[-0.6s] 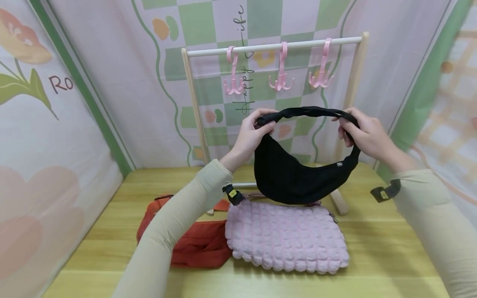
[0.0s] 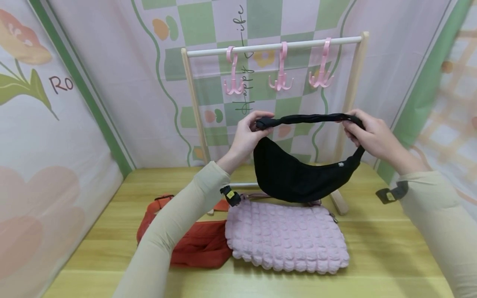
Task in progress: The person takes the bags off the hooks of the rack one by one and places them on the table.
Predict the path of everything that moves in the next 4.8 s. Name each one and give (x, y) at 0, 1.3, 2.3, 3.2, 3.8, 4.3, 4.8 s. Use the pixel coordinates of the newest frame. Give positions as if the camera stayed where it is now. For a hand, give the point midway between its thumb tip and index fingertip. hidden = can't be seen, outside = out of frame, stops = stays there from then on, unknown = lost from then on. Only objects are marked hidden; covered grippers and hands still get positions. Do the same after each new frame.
black crescent shoulder bag: (301, 180) (302, 177) (303, 178) (305, 179) (306, 175) (307, 175) (311, 179)
left hand: (283, 122) (277, 124) (273, 126) (271, 126) (272, 123) (273, 126) (275, 127)
right hand: (352, 122) (355, 123) (359, 136) (369, 135) (373, 133) (371, 138) (376, 141)

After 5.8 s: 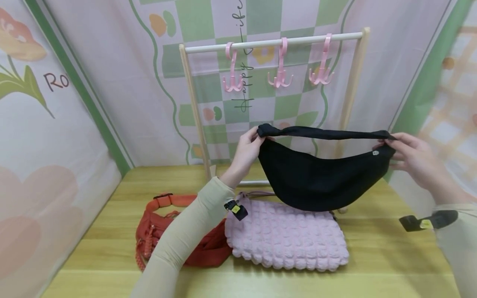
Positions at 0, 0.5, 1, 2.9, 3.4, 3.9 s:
black crescent shoulder bag: (319, 181) (325, 185) (332, 191) (361, 208) (365, 215) (363, 222)
left hand: (279, 131) (284, 135) (290, 139) (308, 154) (311, 163) (310, 170)
right hand: (393, 143) (399, 144) (407, 148) (424, 158) (425, 163) (419, 171)

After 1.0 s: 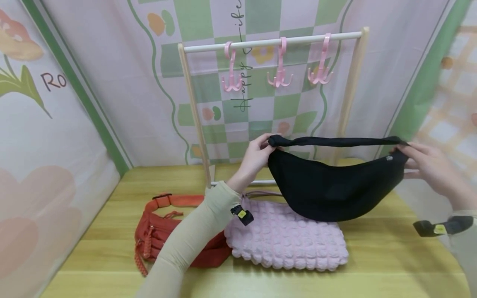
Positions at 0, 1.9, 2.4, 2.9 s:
black crescent shoulder bag: (332, 190) (360, 207) (364, 215) (363, 221)
left hand: (290, 139) (307, 154) (310, 162) (310, 170)
right hand: (406, 147) (423, 158) (424, 163) (418, 170)

